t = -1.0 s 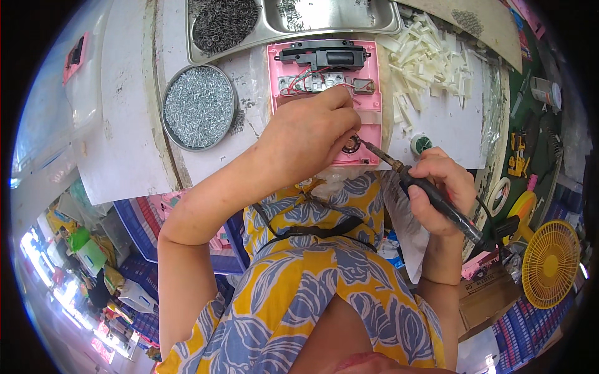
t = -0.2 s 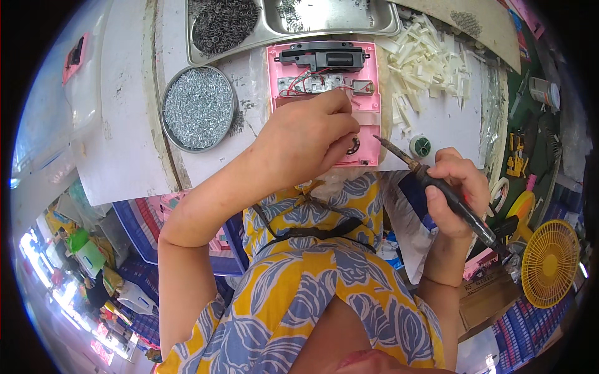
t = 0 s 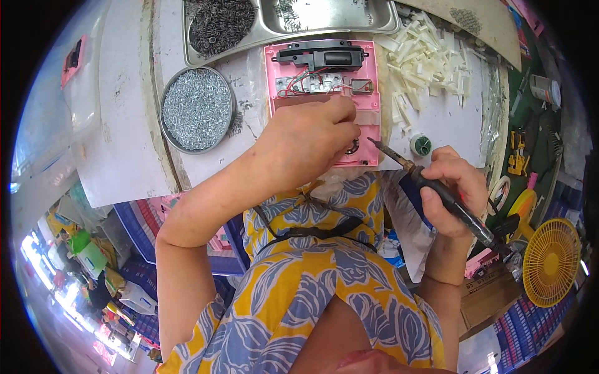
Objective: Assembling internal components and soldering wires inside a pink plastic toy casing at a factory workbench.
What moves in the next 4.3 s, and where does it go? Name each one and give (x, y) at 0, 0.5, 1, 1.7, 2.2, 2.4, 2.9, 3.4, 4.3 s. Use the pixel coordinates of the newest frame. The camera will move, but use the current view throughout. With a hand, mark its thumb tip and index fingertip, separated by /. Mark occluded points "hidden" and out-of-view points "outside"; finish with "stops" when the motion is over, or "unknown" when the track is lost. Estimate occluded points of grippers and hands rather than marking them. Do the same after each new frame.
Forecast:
black soldering iron: (435, 191) (430, 190) (494, 209) (561, 167) (562, 156) stops
left hand: (340, 143)/(352, 135) (337, 149)/(354, 137) (335, 150)/(346, 140) (342, 139)/(365, 131) (343, 105)/(374, 90) (346, 96)/(366, 83) (336, 90)/(347, 79) (334, 104)/(349, 89) (337, 107)/(357, 86)
right hand: (422, 190)/(427, 170) (412, 191)/(418, 172) (482, 213)/(489, 190) (561, 160)/(556, 154) (359, 156)/(365, 127) (366, 151)/(374, 132) (372, 90)/(385, 87) (370, 86)/(386, 84) (378, 84)/(385, 88)

